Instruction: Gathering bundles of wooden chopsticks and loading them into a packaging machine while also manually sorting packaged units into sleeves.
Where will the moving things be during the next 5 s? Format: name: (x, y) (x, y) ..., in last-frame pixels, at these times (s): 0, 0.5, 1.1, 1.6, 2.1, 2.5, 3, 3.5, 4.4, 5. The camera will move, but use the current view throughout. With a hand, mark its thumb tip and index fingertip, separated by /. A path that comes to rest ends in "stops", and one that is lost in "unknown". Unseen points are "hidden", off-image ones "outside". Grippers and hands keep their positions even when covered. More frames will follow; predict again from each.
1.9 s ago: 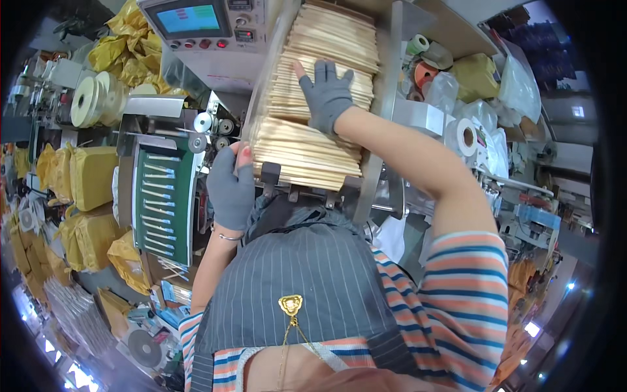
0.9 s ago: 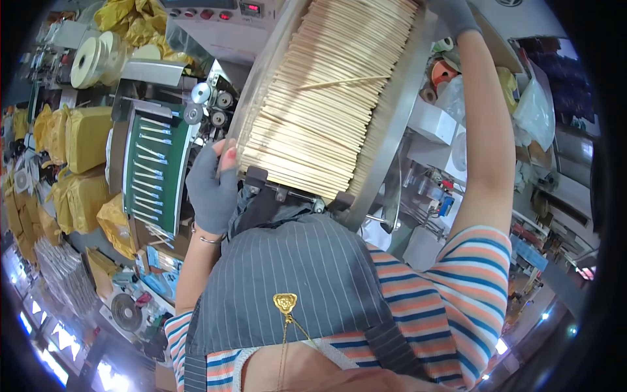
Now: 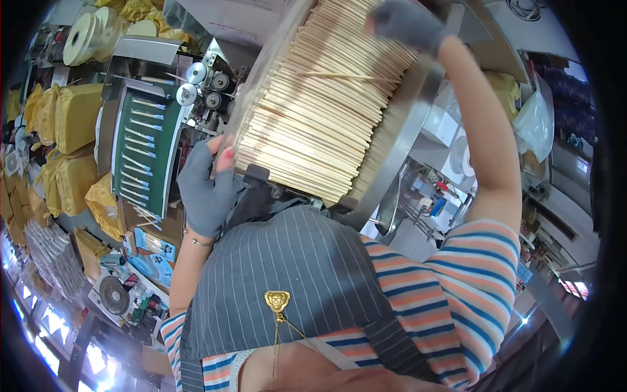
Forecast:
pile of bare wooden chopsticks: (321, 100) (321, 100) (321, 100) (321, 100) (321, 100) (324, 52) (342, 83) (348, 75) (329, 112) (329, 112)
bare wooden chopstick: hidden hidden hidden (215, 48) (189, 92) (197, 86) (206, 128) (214, 128) (199, 140) (206, 137)
left hand: (227, 150)/(225, 140) (232, 128)/(230, 119) (239, 92)/(236, 86) (243, 48)/(266, 47) (197, 93)/(205, 90) (206, 94)/(214, 90) (214, 147)/(226, 141) (216, 149)/(225, 146) (208, 148)/(214, 142) (212, 149)/(217, 143)
right hand: (371, 32)/(369, 30) (382, 72)/(384, 71) (373, 55)/(374, 54) (286, 115)/(289, 92) outside outside (304, 155)/(315, 82) (305, 117)/(318, 80) outside (352, 87)/(355, 84)

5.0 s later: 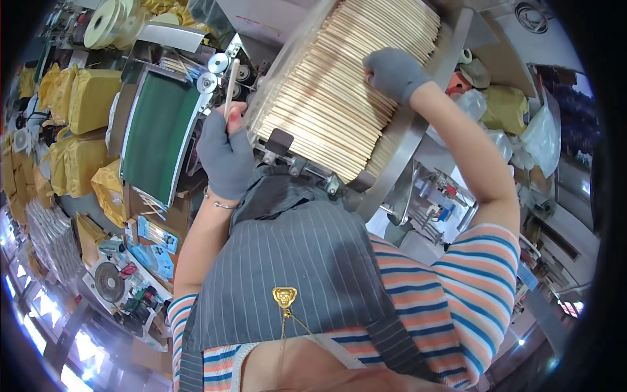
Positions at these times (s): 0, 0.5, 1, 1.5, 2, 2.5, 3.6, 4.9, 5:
bare wooden chopstick: (229, 100) (231, 95) (198, 79) (202, 251) (195, 277) (151, 211) hidden hidden hidden
bare wooden chopstick: hidden (336, 59) (400, 34) (203, 249) (195, 275) (151, 209) hidden hidden hidden
bundle of wrapped chopsticks: hidden hidden (150, 202) (150, 202) (150, 202) (158, 190) (153, 222) (187, 251) (186, 252)
left hand: (235, 110)/(239, 107) (236, 106)/(240, 106) (212, 112)/(226, 103) (199, 248)/(206, 242) (198, 278)/(202, 273) (141, 215)/(146, 217) (159, 231)/(146, 221) (163, 251)/(163, 252) (163, 250)/(164, 252)
right hand: (366, 73)/(368, 72) (363, 82)/(366, 78) (392, 69)/(384, 53) (210, 235)/(205, 227) (164, 229)/(157, 213) (155, 190)/(153, 170) (157, 227)/(147, 213) (172, 246)/(175, 245) (172, 247)/(175, 245)

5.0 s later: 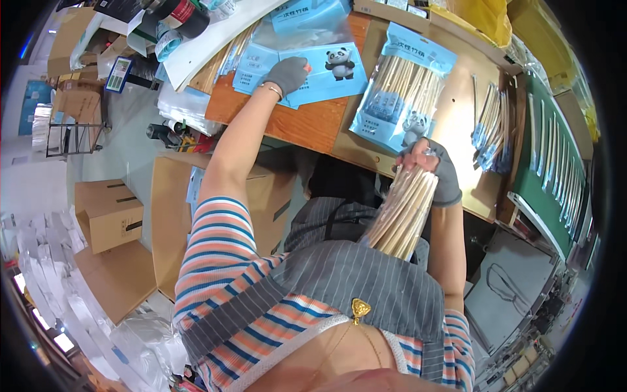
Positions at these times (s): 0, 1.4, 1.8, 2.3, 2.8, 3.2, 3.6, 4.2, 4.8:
bundle of wrapped chopsticks: (404, 208) (391, 227) (460, 127) (440, 68) (421, 90) (381, 175) (185, 225) (212, 222) hidden
blue panda plastic bag: (315, 44) (403, 193) (457, 127) (438, 71) (417, 99) (381, 170) (182, 234) (206, 214) (206, 214)
filled blue bag of chopsticks: (405, 90) (405, 90) (405, 90) (405, 90) (397, 118) (352, 169) (199, 245) (208, 229) hidden
bundle of wrapped chopsticks: (493, 127) (493, 127) (493, 127) (493, 127) (493, 127) (493, 127) (493, 127) (493, 127) (474, 116)
left hand: (313, 72)/(305, 72) (375, 237)/(376, 232) (472, 89)/(457, 84) (426, 69)/(415, 63) (411, 82)/(397, 95) (356, 218)/(341, 156) (186, 248)/(195, 232) (173, 213)/(166, 210) (434, 103)/(428, 83)
right hand: (422, 156)/(417, 162) (399, 243)/(395, 236) (518, 163)/(521, 156) (461, 115)/(467, 106) (429, 103)/(419, 107) (376, 207)/(386, 176) (251, 240)/(254, 190) (418, 149)/(423, 135) (482, 111)/(491, 115)

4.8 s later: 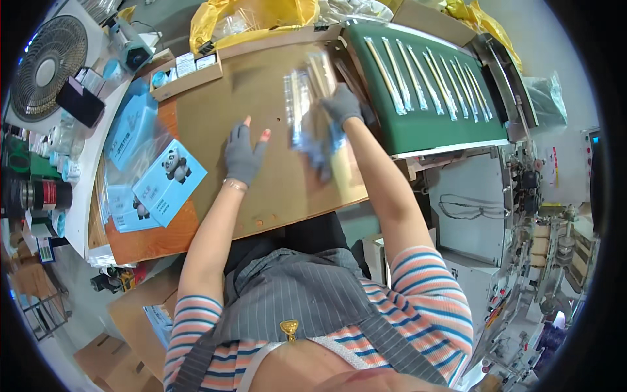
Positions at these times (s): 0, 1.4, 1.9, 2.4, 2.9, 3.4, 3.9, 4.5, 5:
bundle of wrapped chopsticks: (315, 110) (293, 120) (269, 110) (285, 240) (286, 254) (282, 258) (291, 259) (274, 253) (291, 255)
blue panda plastic bag: (152, 159) (152, 159) (152, 159) (152, 159) (158, 162) (157, 159) (153, 161) (201, 160) (227, 184)
left hand: (262, 136)/(248, 121) (273, 98)/(271, 108) (271, 158)/(244, 105) (274, 224)/(292, 203) (174, 183)/(163, 183) (174, 187)/(164, 186) (161, 180)/(157, 181) (214, 194)/(211, 196) (258, 221)/(255, 213)
right hand: (319, 100)/(333, 94) (284, 105)/(309, 98) (264, 148)/(259, 100) (249, 187)/(244, 166) (261, 202)/(263, 208) (256, 207)/(259, 212) (269, 207)/(270, 212) (233, 213)/(226, 194) (263, 193)/(257, 179)

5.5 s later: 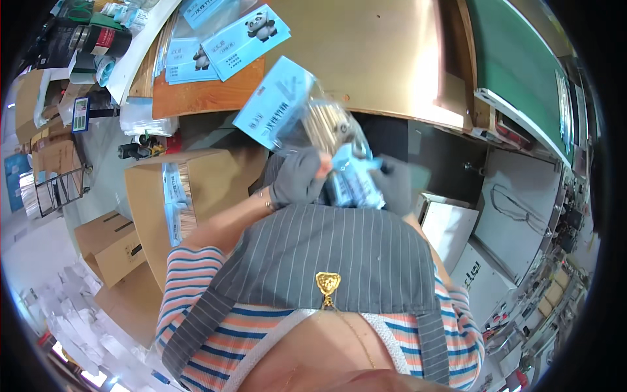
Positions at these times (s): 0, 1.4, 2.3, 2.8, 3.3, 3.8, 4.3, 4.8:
bundle of wrapped chopsticks: (343, 152) (412, 21) hidden hidden hidden hidden hidden hidden
blue panda plastic bag: (313, 127) (414, 13) hidden hidden hidden hidden hidden hidden
left hand: (326, 165)/(326, 159) (457, 199)/(448, 186) unknown
right hand: (365, 161)/(370, 150) (525, 338)/(534, 325) unknown

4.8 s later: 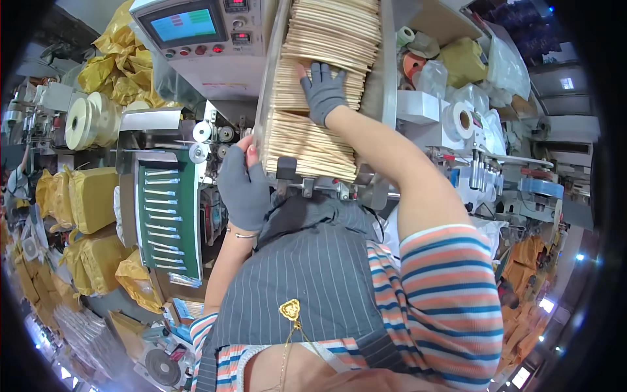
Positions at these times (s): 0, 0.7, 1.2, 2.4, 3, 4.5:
left hand: (251, 148)/(252, 139) (243, 157)/(243, 147) (239, 169)/(239, 155) (242, 166)/(241, 154) (242, 167)/(241, 155) (219, 126)/(238, 118)
right hand: (310, 108)/(303, 70) outside/(375, 4) (356, 22)/(354, 20) (361, 29)/(359, 23) (357, 25)/(355, 20) (374, 70)/(373, 70)

